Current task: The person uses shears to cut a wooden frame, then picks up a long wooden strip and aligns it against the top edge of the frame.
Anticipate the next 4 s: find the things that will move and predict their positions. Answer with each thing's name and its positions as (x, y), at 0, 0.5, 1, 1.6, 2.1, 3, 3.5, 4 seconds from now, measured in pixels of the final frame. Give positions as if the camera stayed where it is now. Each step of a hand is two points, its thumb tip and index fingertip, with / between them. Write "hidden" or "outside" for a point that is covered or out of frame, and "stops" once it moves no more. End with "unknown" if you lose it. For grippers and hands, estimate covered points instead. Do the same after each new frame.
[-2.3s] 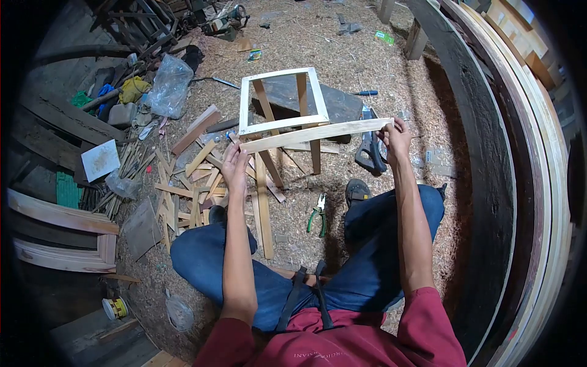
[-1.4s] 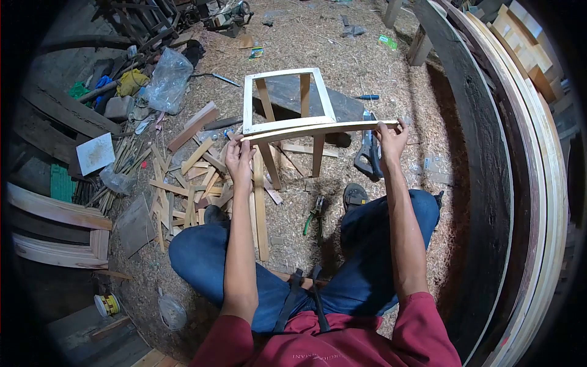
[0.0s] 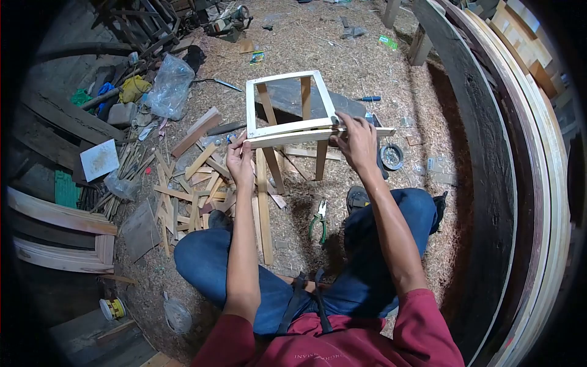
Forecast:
right hand: (335, 137)/(341, 111) (338, 136)/(340, 117) (338, 136)/(335, 122) (336, 135)/(334, 122) (333, 132)/(335, 119) (335, 135)/(336, 119) (332, 135)/(335, 119) (335, 138)/(344, 111)

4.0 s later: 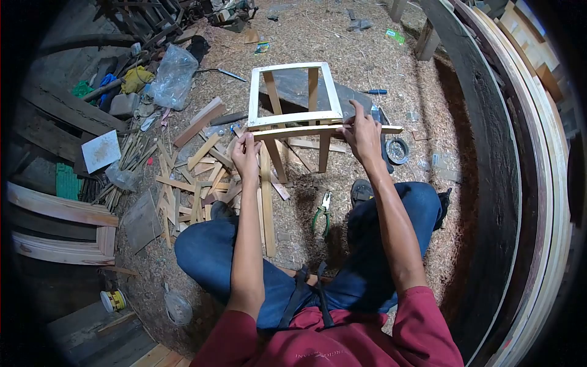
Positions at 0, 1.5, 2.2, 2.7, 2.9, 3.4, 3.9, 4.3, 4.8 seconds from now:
long narrow wooden strip: (326, 130) (325, 132) (332, 142) (286, 187) stops
left hand: (247, 135)/(249, 132) (258, 137)/(255, 132) (261, 154)/(257, 148) (236, 198)/(234, 194) (226, 204)/(224, 200) (208, 187)/(207, 184) (198, 163)/(196, 163) (193, 165)/(187, 168) (183, 163)/(184, 163)
right hand: (342, 130)/(353, 102) (338, 128)/(342, 123) (342, 147)/(344, 142) (299, 181)/(302, 176) (267, 179)/(269, 174) (240, 161)/(241, 159) (224, 136)/(227, 138) (214, 137)/(221, 132) (218, 131)/(223, 126)

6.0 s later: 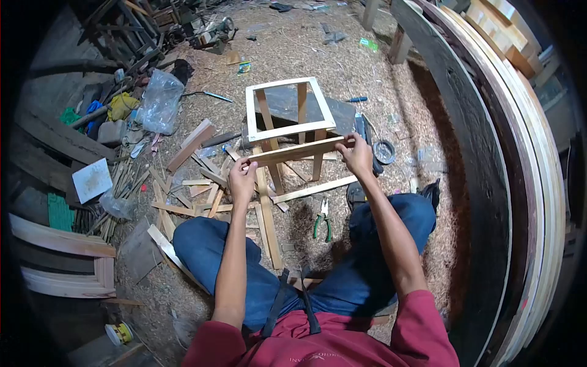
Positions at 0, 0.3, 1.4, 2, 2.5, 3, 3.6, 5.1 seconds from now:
short wide wooden board: (297, 151) (294, 149) (301, 141) (302, 141) (300, 141) (298, 140) (298, 140) (294, 137)
left hand: (255, 163)/(251, 159) (252, 155)/(248, 154) (259, 150)/(255, 149) (263, 148)/(259, 147) (261, 148)/(255, 146) (255, 146)/(251, 144) (253, 145)/(250, 142) (250, 143)/(248, 146)
right hand: (338, 145)/(346, 143) (334, 141)/(341, 139) (340, 133)/(348, 130) (344, 134)/(349, 131) (343, 132)/(348, 129) (342, 132)/(347, 130) (342, 131)/(347, 129) (339, 128)/(338, 122)

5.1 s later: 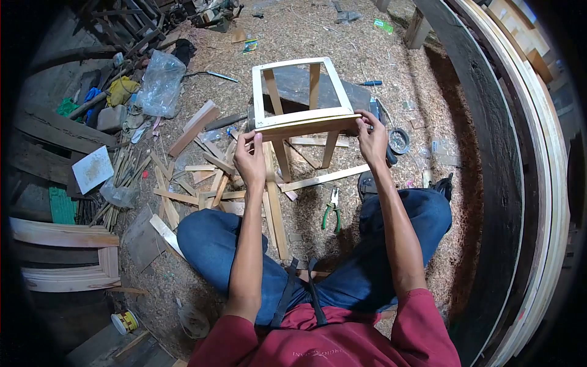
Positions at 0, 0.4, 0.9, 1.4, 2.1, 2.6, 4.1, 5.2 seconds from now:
short wide wooden board: (308, 128) (306, 132) (306, 140) (304, 135) (302, 131) (301, 132) (309, 142) (300, 109)
left hand: (258, 134)/(256, 136) (253, 137)/(251, 136) (243, 143)/(245, 140) (238, 141)/(243, 137) (250, 146)/(240, 130) (251, 145)/(243, 131) (253, 143)/(258, 142) (241, 108)/(251, 112)
right hand: (359, 120)/(358, 112) (363, 123)/(362, 115) (368, 130)/(362, 129) (369, 124)/(362, 120) (371, 127)/(359, 113) (360, 132)/(359, 115) (361, 132)/(363, 120) (359, 98)/(359, 96)

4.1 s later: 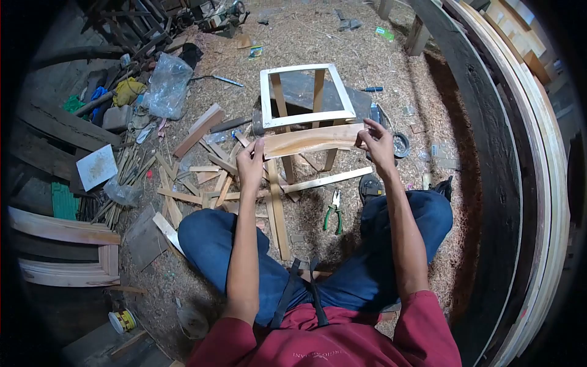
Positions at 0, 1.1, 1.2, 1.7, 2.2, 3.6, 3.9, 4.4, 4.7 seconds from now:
short wide wooden board: (313, 140) (304, 106) (303, 105) (297, 116) (310, 135) (315, 129) stops
left hand: (260, 140)/(264, 140) (249, 106)/(258, 111) (245, 104)/(256, 107) (244, 114)/(251, 116) (267, 142)/(268, 142) (266, 134)/(266, 132) stops
right hand: (361, 132)/(364, 121) (359, 99)/(359, 97) (360, 98)/(358, 95) (358, 109)/(357, 107) (366, 123)/(367, 119) (358, 124)/(362, 121) stops

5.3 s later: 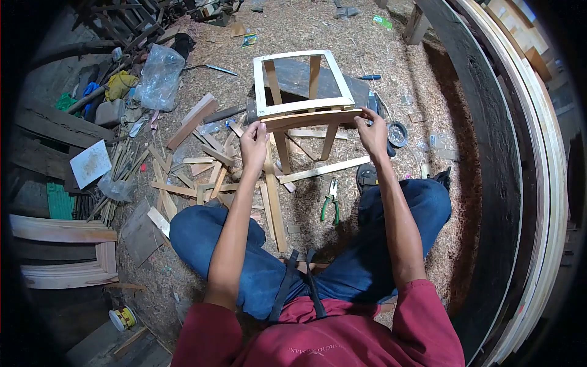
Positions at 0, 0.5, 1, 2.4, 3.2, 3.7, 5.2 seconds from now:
short wide wooden board: (311, 119) (311, 120) (311, 119) (304, 126) (308, 184) stops
left hand: (261, 124)/(262, 121) (262, 124)/(263, 122) (263, 124)/(263, 122) (254, 128)/(257, 127) (267, 136)/(261, 139) (294, 112)/(292, 98) (261, 111)/(265, 105)
right hand: (357, 117)/(362, 108) (357, 117)/(362, 108) (356, 118)/(363, 107) (359, 120)/(360, 117) (345, 127)/(352, 121) (336, 116)/(337, 114) (339, 117)/(338, 117)

